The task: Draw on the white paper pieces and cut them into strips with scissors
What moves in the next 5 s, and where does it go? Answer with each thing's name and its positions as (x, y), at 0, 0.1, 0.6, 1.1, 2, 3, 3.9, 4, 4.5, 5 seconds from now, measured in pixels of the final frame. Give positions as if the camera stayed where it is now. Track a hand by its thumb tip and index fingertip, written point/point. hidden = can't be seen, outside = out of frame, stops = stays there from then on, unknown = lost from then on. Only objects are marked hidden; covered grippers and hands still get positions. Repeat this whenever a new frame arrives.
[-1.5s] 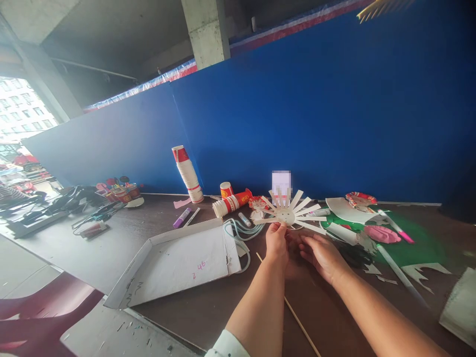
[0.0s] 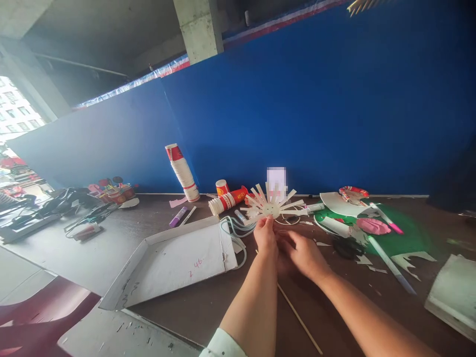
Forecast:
white paper cup cut into a fan of strips: (271, 208) (271, 208) (280, 217) (283, 223) stops
square white paper piece: (336, 227) (336, 227) (331, 223) (332, 208) (294, 229) (290, 224) (305, 259) (306, 264) (306, 268) (305, 268)
white paper figure cutout: (358, 236) (358, 236) (358, 236) (358, 236) (358, 236) hidden (320, 230) (316, 237) (303, 262) (301, 265)
left hand: (274, 212)/(271, 221) (273, 213)/(272, 221) (282, 221)/(278, 226) (285, 230)/(282, 230) (283, 228)/(286, 233) (279, 226)/(285, 230) (293, 258)/(294, 252) (294, 262)/(292, 254) (282, 252)/(286, 256) (290, 260)/(292, 261)

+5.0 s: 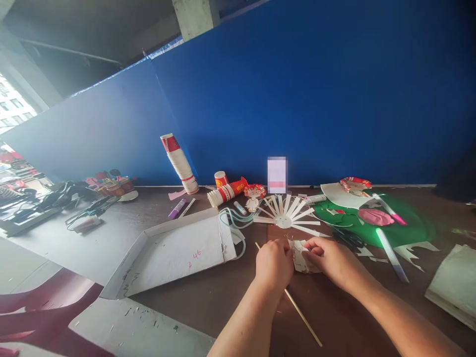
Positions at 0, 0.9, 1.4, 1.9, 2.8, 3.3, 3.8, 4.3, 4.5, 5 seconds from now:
square white paper piece: (305, 259) (302, 259) (308, 248) (307, 247) (306, 246) (306, 246) (307, 246) (307, 247) (306, 246) (306, 241)
white paper figure cutout: (300, 256) (300, 256) (306, 246) (305, 246) (304, 246) (304, 246) (305, 246) (305, 246) (303, 246) (304, 241)
left hand: (290, 251)/(292, 252) (292, 253)/(292, 258) (293, 245)/(294, 250) (303, 243)/(299, 245) (305, 240)/(296, 244) (302, 238)/(297, 245) (304, 238)/(299, 246) (303, 240)/(300, 246) (304, 240)/(299, 244) (295, 227)/(294, 237)
right hand: (302, 250)/(302, 252) (303, 250)/(304, 245) (302, 242)/(299, 237) (302, 241)/(298, 234) (302, 238)/(298, 238) (301, 238)/(298, 237) (302, 236)/(299, 237) (301, 237)/(298, 237) (302, 240)/(297, 235) (304, 238)/(300, 229)

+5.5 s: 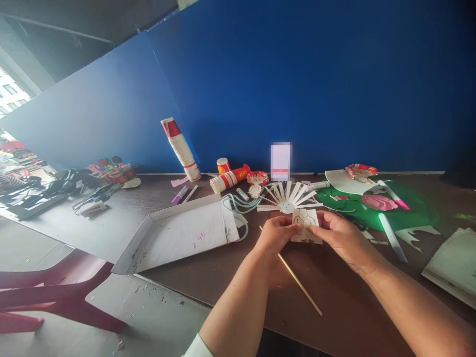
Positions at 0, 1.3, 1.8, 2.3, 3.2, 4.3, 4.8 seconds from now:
square white paper piece: (306, 226) (300, 231) (300, 232) (302, 241) (302, 242) stops
white paper figure cutout: (305, 225) (299, 231) (299, 233) (301, 242) stops
white marker with green end: (391, 236) (391, 236) (391, 236) (391, 236) (391, 236) hidden (375, 218)
purple marker cap: (401, 255) (401, 255) (401, 255) (401, 255) (401, 255) hidden (361, 238)
left hand: (312, 223)/(302, 224) (309, 224)/(301, 225) (307, 226)/(300, 228) (286, 225)/(292, 227) (294, 250)/(299, 253) (298, 256)/(299, 256) (297, 256)/(299, 256)
right hand: (305, 222)/(301, 215) (301, 225)/(295, 220) (298, 228)/(293, 218) (302, 239)/(298, 232) (297, 239)/(295, 223) unknown

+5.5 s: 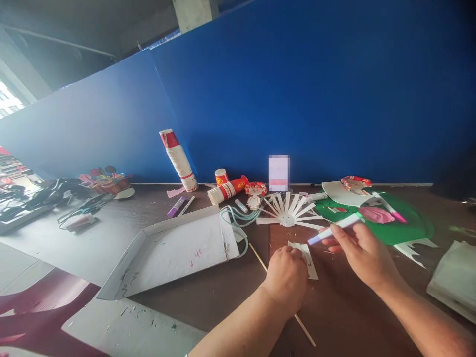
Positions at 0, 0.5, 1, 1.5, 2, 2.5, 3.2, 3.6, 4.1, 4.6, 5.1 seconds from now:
white marker with green end: (337, 227) (337, 229) (341, 229) (341, 229) (334, 232) (335, 230) (338, 236) (376, 219) (362, 225) (348, 232) (338, 237)
purple marker cap: (314, 240) (316, 244) (318, 243) (315, 242) (310, 247) (311, 245) (310, 251) (284, 230) (271, 242) stops
left hand: (303, 273)/(302, 274) (304, 273)/(301, 271) (307, 271)/(303, 268) (310, 253)/(305, 243) (315, 251)/(308, 248) (309, 249)/(305, 255) (311, 252)/(307, 265) (282, 232)/(280, 231) (265, 241)/(262, 231) (297, 265)/(304, 267) (297, 270)/(301, 274)
right hand: (330, 223)/(334, 230) (328, 225)/(333, 232) (332, 225)/(337, 232) (332, 224)/(333, 232) (323, 232)/(319, 235) (322, 231)/(318, 237) (323, 237)/(319, 241) (365, 210)/(365, 217) (347, 222)/(347, 229) (334, 227)/(334, 235) (325, 235)/(323, 240)

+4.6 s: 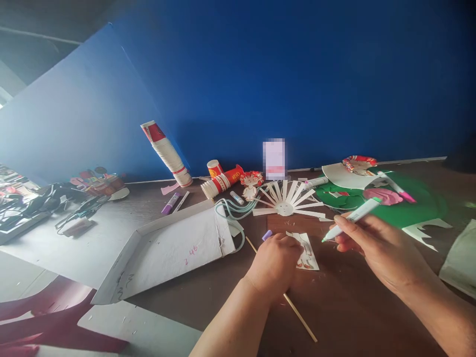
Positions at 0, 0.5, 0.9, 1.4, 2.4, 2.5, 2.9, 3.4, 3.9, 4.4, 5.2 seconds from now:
white marker with green end: (352, 219) (340, 226) (334, 229) (330, 232) (329, 234) (329, 233) (329, 235) (329, 235) (327, 235) (327, 234) (325, 248)
left hand: (296, 256)/(304, 257) (296, 262)/(301, 265) (301, 263)/(301, 267) (306, 266)/(304, 262) (312, 268)/(307, 251) (312, 266)/(310, 246) (315, 269)/(306, 248) (309, 262)/(307, 249) (308, 265)/(308, 249) (311, 269)/(309, 252) (300, 266)/(306, 252)
right hand: (335, 215)/(336, 223) (325, 225)/(324, 229) (318, 234)/(318, 236) (316, 233)/(312, 231) (315, 232)/(312, 236) (314, 231)/(311, 235) (315, 234)/(311, 235) (313, 234)/(310, 234) (313, 233)/(310, 234) (313, 233)/(310, 234) (313, 244)/(306, 238)

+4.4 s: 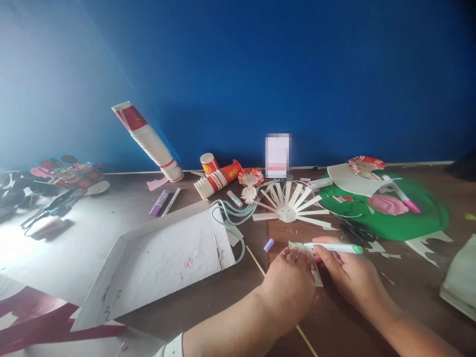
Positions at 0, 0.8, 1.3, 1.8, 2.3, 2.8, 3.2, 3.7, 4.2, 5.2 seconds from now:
white marker with green end: (333, 247) (330, 262) (343, 256) (334, 249) stops
left hand: (314, 282)/(311, 262) (302, 278)/(307, 261) (308, 278)/(307, 263) (308, 279)/(306, 261) (308, 280)/(306, 262) (309, 281)/(306, 263) (303, 279)/(304, 270) stops
right hand: (318, 245)/(314, 244) (318, 258)/(309, 248) (326, 251)/(319, 242) (321, 248)/(314, 245) stops

